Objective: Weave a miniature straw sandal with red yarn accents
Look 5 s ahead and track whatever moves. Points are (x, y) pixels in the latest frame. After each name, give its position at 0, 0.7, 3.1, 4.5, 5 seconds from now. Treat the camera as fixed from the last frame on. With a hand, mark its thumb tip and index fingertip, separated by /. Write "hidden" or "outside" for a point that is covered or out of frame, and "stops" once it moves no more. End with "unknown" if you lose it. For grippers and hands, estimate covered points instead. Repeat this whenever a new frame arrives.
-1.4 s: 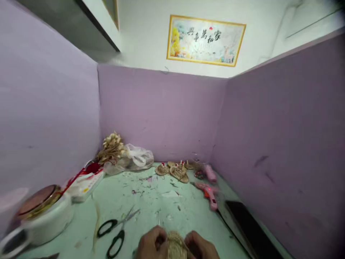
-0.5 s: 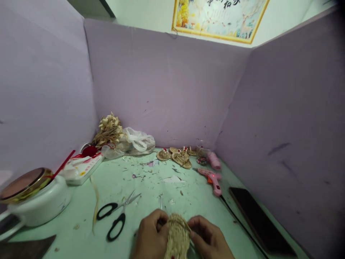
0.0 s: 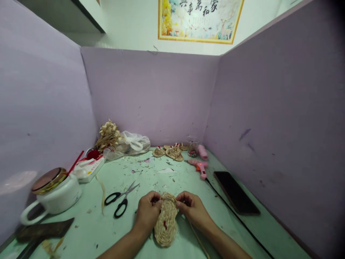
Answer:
woven straw sandal sole: (166, 222) (166, 220) (173, 219) (171, 227) (172, 226)

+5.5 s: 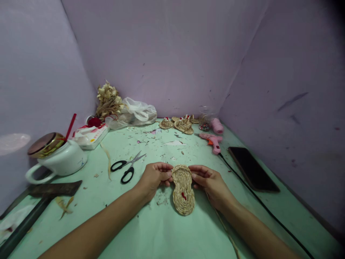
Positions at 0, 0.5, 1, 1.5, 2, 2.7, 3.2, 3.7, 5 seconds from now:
left hand: (174, 174)/(173, 169) (172, 179)/(175, 175) (173, 175)/(176, 172) (173, 174)/(174, 171) (172, 173)/(173, 171) (172, 172)/(171, 169) (172, 172)/(171, 170) (172, 172)/(172, 170) (173, 178)/(174, 176)

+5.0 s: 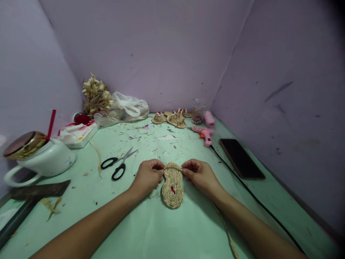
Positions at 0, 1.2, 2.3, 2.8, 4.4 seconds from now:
woven straw sandal sole: (172, 187) (170, 194) stops
twisted straw rope: (173, 167) (173, 163) (158, 170) (159, 169) hidden
left hand: (164, 172)/(166, 170) (161, 163)/(160, 156) (156, 170)/(157, 172) (158, 168)/(158, 172) unknown
right hand: (182, 170)/(181, 169) (182, 167)/(183, 167) (158, 169)/(163, 168) (159, 167)/(165, 170) unknown

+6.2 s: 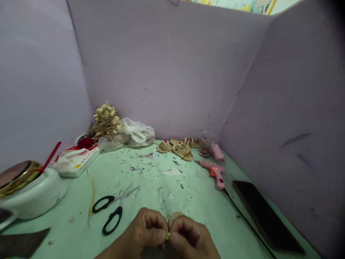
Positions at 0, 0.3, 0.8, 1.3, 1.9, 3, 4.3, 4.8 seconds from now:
twisted straw rope: (168, 235) (169, 232) (173, 234) (175, 237) (177, 234) (178, 229) outside (172, 247)
left hand: (167, 236)/(166, 239) (168, 232)/(167, 235) (172, 237)/(171, 240) (173, 242)/(173, 239) (176, 239)/(177, 220) (176, 233)/(179, 226) (181, 245)/(182, 246) (164, 222)/(164, 233)

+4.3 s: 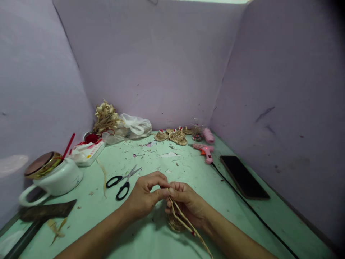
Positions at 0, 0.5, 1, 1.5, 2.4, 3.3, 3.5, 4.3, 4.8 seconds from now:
twisted straw rope: (175, 204) (165, 193) (160, 187) (157, 188) (158, 181) (158, 180) (157, 182) (163, 189) (160, 188)
left hand: (171, 190)/(172, 192) (159, 181)/(160, 186) (154, 173)/(153, 177) (148, 167)/(146, 172) (146, 167)/(142, 173) (149, 165)/(146, 172) stops
right hand: (168, 190)/(167, 194) (160, 201)/(157, 202) (161, 195)/(159, 199) (162, 202)/(158, 199) (165, 189)/(166, 197) (164, 195)/(161, 183) (165, 199)/(163, 194) (167, 185)/(167, 191) (164, 193)/(168, 193)

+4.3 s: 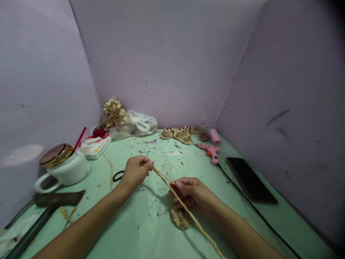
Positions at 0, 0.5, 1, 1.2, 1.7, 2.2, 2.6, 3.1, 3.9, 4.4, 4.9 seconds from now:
woven straw sandal sole: (181, 213) (181, 213) (181, 213) (181, 213) (181, 213) (181, 213) (181, 213) (181, 213) (187, 202) stops
twisted straw rope: (170, 186) (166, 184) (173, 180) (173, 178) (173, 179) (186, 187) (184, 184) stops
left hand: (155, 162)/(153, 167) (156, 163)/(153, 167) (160, 171)/(158, 173) (159, 168)/(162, 171) (158, 169)/(161, 172) (172, 182)/(171, 183) (168, 182)/(171, 185) (170, 186)/(174, 188) stops
right hand: (174, 182)/(173, 188) (171, 190)/(174, 190) (182, 185)/(180, 188) (183, 186)/(181, 189) (180, 189)/(180, 192) (198, 191)/(196, 190) (195, 187)/(195, 186) (193, 188)/(189, 188) stops

